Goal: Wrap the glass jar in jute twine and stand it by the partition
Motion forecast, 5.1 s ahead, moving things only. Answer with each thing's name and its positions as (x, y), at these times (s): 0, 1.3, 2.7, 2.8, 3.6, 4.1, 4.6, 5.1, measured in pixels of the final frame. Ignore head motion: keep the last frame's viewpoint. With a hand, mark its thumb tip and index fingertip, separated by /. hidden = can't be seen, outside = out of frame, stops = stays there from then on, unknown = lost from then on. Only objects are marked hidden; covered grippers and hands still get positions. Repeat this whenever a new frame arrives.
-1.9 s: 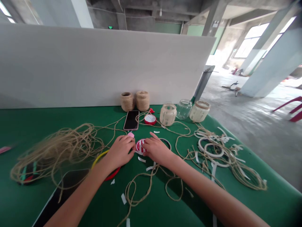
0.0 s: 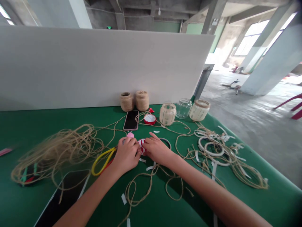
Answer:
left hand: (140, 149)/(139, 151) (136, 148)/(135, 150) (132, 144)/(132, 147) (134, 146)/(133, 148) (134, 148)/(134, 151) (134, 148)/(136, 148) (139, 148)/(139, 148) (143, 152)/(145, 146)

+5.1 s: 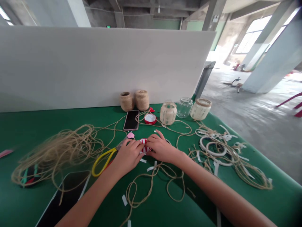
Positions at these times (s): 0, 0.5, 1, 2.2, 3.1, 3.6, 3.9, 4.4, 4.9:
thin white tape ring: (163, 147) (162, 147) (161, 147) (166, 156) (167, 155) (168, 159) (169, 157) (167, 158) (164, 148)
right hand: (147, 153)/(147, 149) (154, 159)/(159, 154) (158, 152)/(158, 153) (154, 150)/(156, 145) (159, 143)/(159, 140) (159, 146)/(160, 146) (161, 137)/(162, 138) (155, 160)/(164, 155) (162, 151)/(161, 152)

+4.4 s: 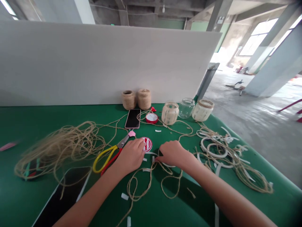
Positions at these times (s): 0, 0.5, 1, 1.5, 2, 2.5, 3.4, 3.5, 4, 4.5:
thin white tape ring: (168, 157) (165, 147) (168, 146) (167, 140) (165, 138) stops
right hand: (156, 159)/(165, 155) (163, 150)/(161, 152) (164, 157)/(160, 154) (162, 146)/(160, 144) (160, 143)/(158, 142) (158, 143)/(160, 137) (150, 149)/(150, 144) (150, 149)/(150, 144) (153, 144)/(150, 142) (160, 145)/(160, 141)

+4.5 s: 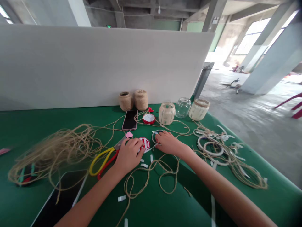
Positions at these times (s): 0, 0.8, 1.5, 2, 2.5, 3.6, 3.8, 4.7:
right hand: (158, 145)/(157, 142) (158, 147)/(156, 144) (155, 143)/(153, 139) (151, 142)/(153, 138) (152, 147)/(148, 137) (145, 151)/(143, 143) (143, 151)/(142, 141) (146, 148)/(144, 139)

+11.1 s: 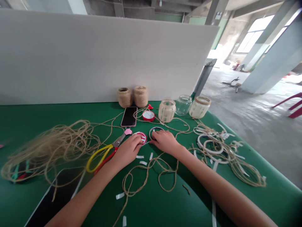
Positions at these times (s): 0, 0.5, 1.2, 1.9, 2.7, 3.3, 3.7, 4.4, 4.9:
left hand: (140, 144)/(145, 145) (139, 143)/(144, 145) (140, 143)/(145, 143) (137, 145)/(145, 141) (141, 142)/(145, 144) (139, 140)/(144, 143) (141, 144)/(148, 140) (142, 144)/(147, 143) (142, 142)/(147, 143)

